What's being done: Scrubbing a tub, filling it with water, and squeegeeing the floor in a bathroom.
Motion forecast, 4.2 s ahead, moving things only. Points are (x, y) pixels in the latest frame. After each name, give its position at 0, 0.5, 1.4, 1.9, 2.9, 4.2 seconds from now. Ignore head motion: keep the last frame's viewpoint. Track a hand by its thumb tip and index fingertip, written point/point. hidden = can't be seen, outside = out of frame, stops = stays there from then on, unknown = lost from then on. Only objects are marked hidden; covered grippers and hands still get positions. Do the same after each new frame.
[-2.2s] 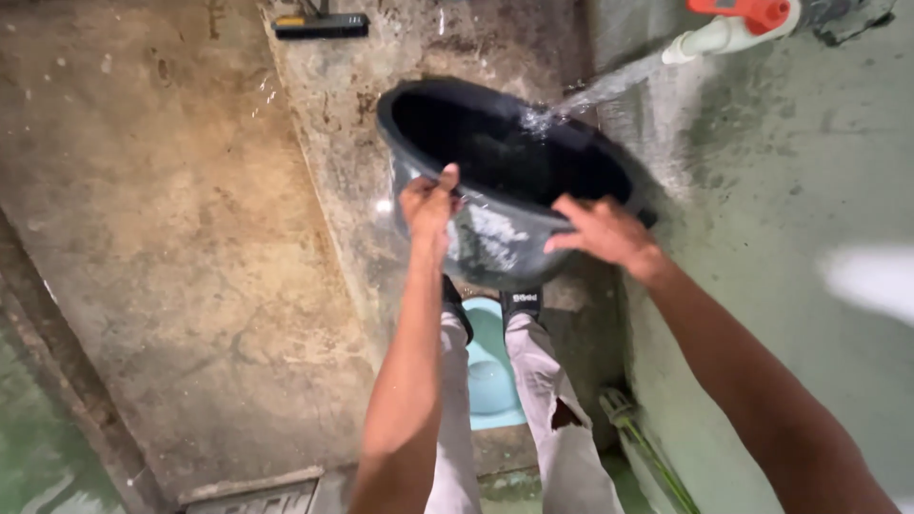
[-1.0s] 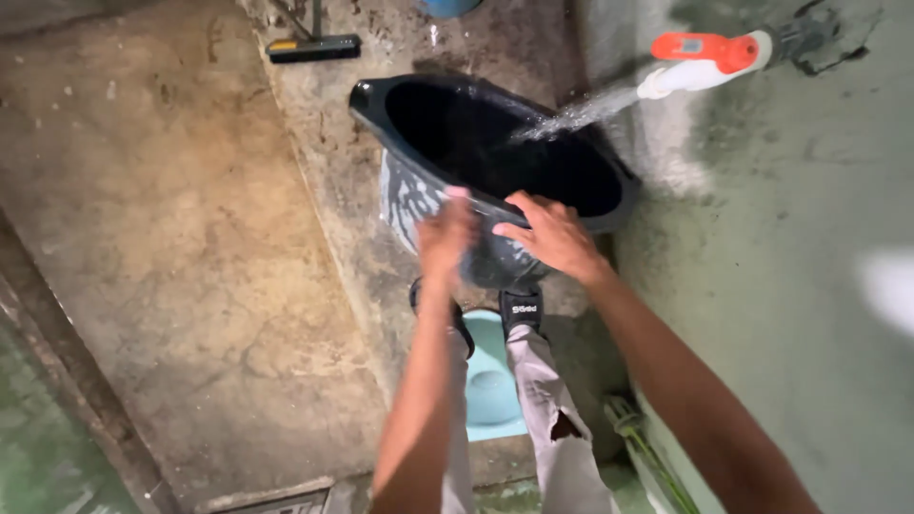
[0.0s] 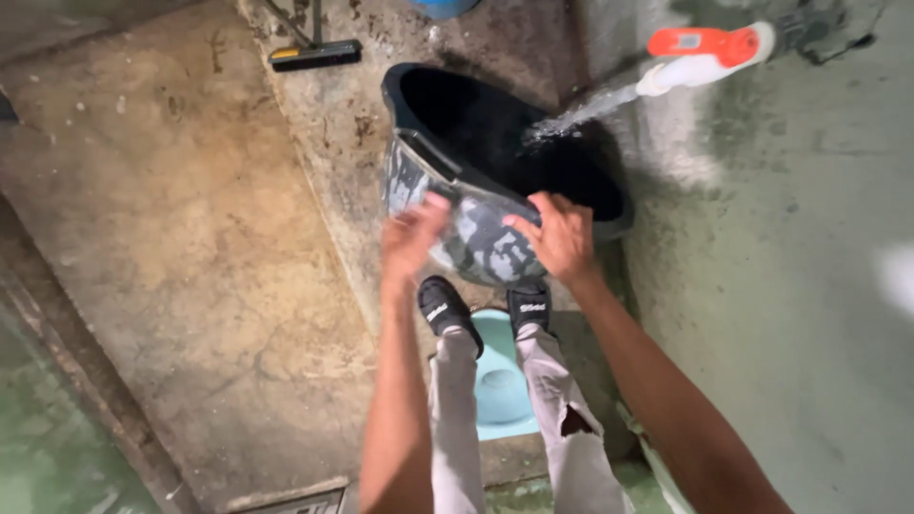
black plastic tub: (503, 171) (499, 169) (484, 171) (488, 160) (504, 177) (480, 149)
left hand: (442, 209)/(445, 209) (444, 147)/(444, 164) (386, 139)/(369, 148) (429, 108)/(435, 109) (449, 162)/(433, 179) (531, 88)/(547, 92)
right hand: (507, 221)/(529, 199) (559, 224)/(588, 209) (583, 220)/(589, 194) (583, 224)/(580, 194) (612, 250)/(596, 217) (596, 63)/(578, 71)

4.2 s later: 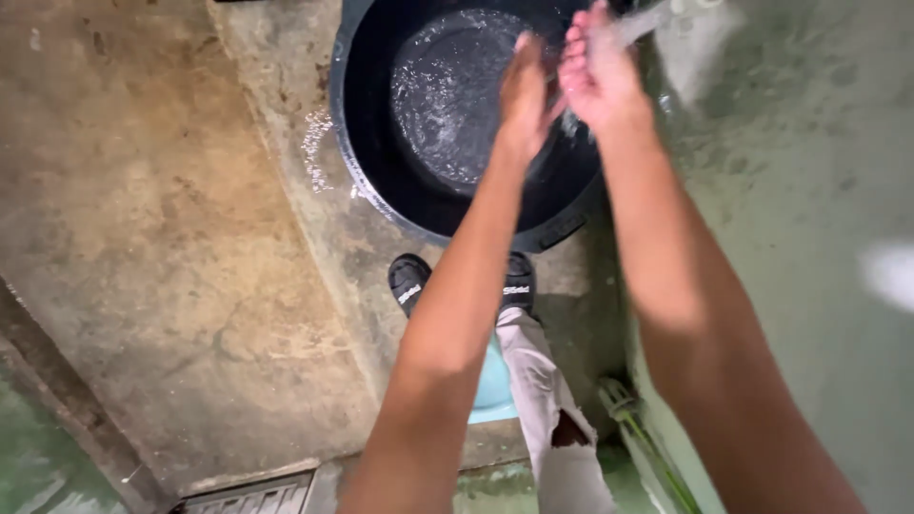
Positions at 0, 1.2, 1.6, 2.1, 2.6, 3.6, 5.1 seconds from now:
orange tap handle: outside outside outside outside (546, 140) stops
left hand: (526, 42)/(545, 48) (526, 83)/(528, 109) (356, 156)/(368, 162) (326, 190)/(328, 186) (334, 185)/(339, 180) outside/(12, 230) outside
right hand: (609, 8)/(585, 19) (670, 49)/(676, 29) outside outside (489, 130)/(477, 78) outside outside

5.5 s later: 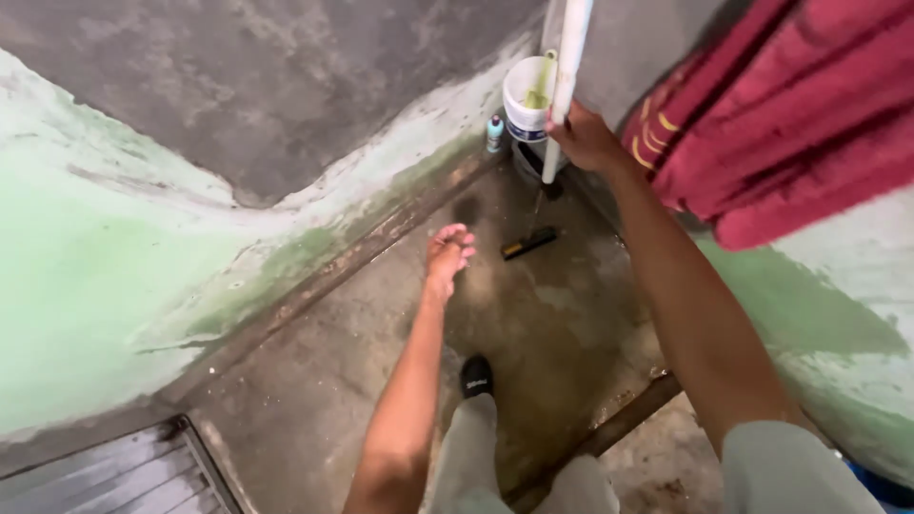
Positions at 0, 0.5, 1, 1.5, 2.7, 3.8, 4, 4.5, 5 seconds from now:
black plastic tub: outside outside outside outside outside outside outside (695, 511) outside
long-handled floor squeegee: (556, 136) (526, 90) (537, 151) stops
left hand: (464, 227)/(466, 226) (399, 199)/(403, 201) (447, 186)/(449, 186) (581, 244)/(582, 239) outside outside outside/(610, 507) (597, 490)/(592, 465) outside/(589, 487)
right hand: (546, 118)/(550, 105) (501, 36)/(516, 21) (524, 113)/(537, 91) (712, 300)/(721, 284) outside outside outside outside outside

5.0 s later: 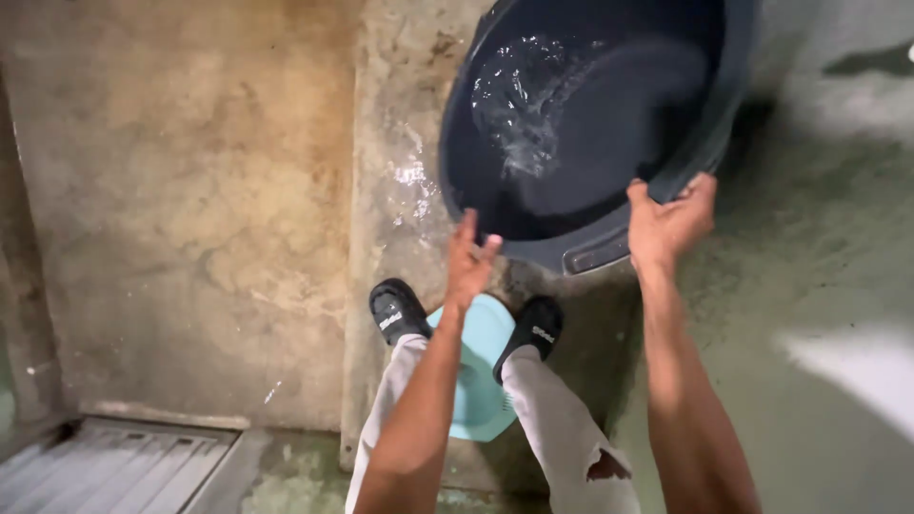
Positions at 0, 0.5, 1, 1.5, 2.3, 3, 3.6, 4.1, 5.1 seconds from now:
black plastic tub: (593, 121) (446, 140) (394, 176) (497, 125) (587, 126) (560, 93) stops
orange tap handle: hidden hidden hidden hidden hidden outside (841, 76) (777, 41) (788, 44)
left hand: (495, 242)/(470, 217) (492, 317)/(461, 280) (445, 315)/(432, 302) (504, 292)/(469, 262) (527, 240)/(503, 220) (472, 282)/(475, 274) (443, 291)/(444, 278) (427, 281)/(429, 270) (410, 291)/(411, 277)
right hand: (633, 186)/(671, 186) (411, 266)/(418, 242) (355, 326)/(348, 306) (495, 203)/(518, 193) (654, 239)/(662, 235) outside (777, 84)/(786, 71) (729, 30)/(740, 13) (766, 48)/(752, 46)

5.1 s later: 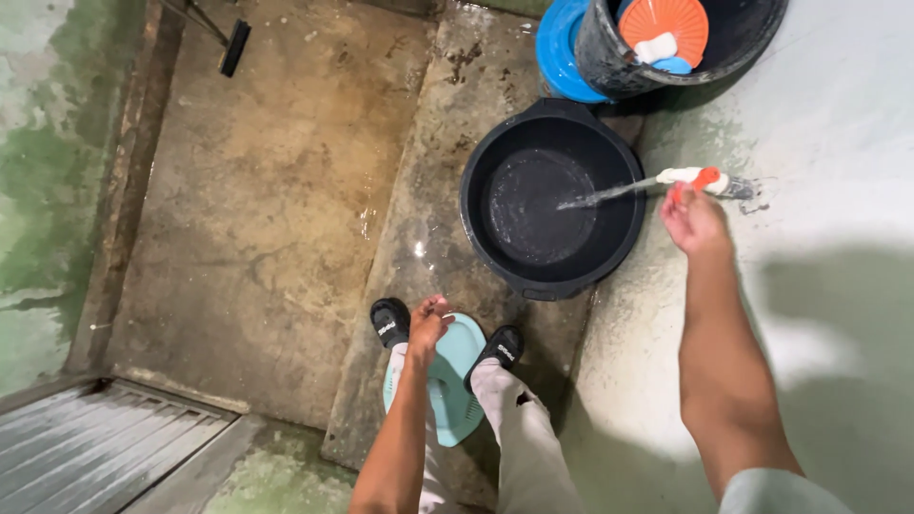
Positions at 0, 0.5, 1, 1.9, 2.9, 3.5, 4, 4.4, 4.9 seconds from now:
long-handled floor squeegee: (217, 33) (217, 33) (217, 33) (217, 33) outside outside (204, 256) (210, 353) (287, 359)
orange tap handle: (698, 181) (731, 206) stops
left hand: (444, 303)/(445, 295) (441, 286)/(442, 282) (331, 255)/(334, 249) (37, 245)/(49, 238) outside outside (219, 254)/(232, 245) (230, 307)/(247, 305) (312, 301)/(304, 292)
right hand: (692, 185)/(685, 182) (729, 221)/(716, 223) (550, 192)/(539, 189) (147, 99)/(150, 102) outside outside (183, 264)/(206, 273) (207, 327)/(229, 334) (292, 320)/(308, 327)

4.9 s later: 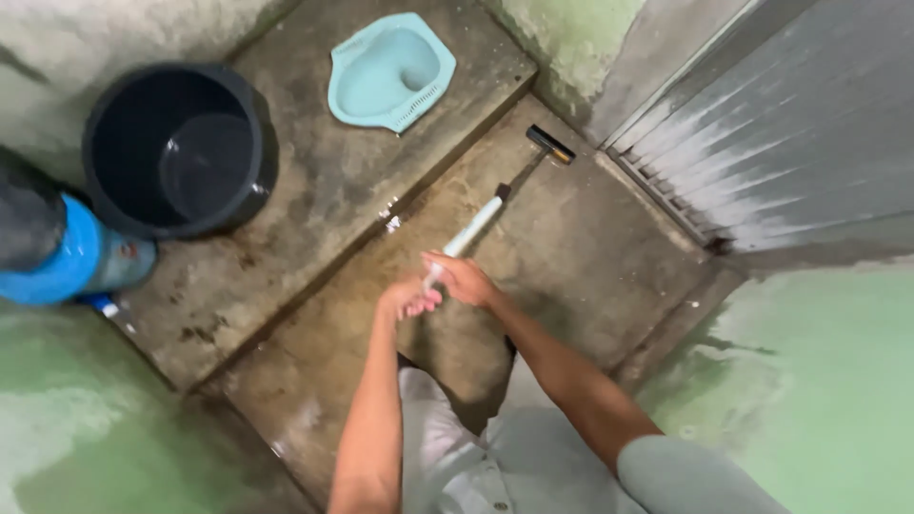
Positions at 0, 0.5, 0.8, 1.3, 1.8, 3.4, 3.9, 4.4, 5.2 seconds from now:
long-handled floor squeegee: (486, 214) (492, 193) (492, 187) (484, 227) (452, 241) (460, 246) (524, 203) (519, 229) (523, 226)
left hand: (430, 275)/(440, 284) (466, 266)/(461, 281) (466, 263)/(473, 277) (438, 327)/(445, 332) (410, 355)/(413, 372) (400, 366)/(404, 363) (512, 261)/(518, 287) (465, 338)/(469, 357) (508, 294)/(517, 313)
right hand: (446, 277)/(427, 260) (475, 224)/(467, 241) (473, 222)/(475, 226) (452, 269)/(465, 264) (418, 309)/(433, 302) (414, 324)/(420, 324) (515, 234)/(511, 233) (471, 296)/(475, 295) (510, 267)/(508, 267)

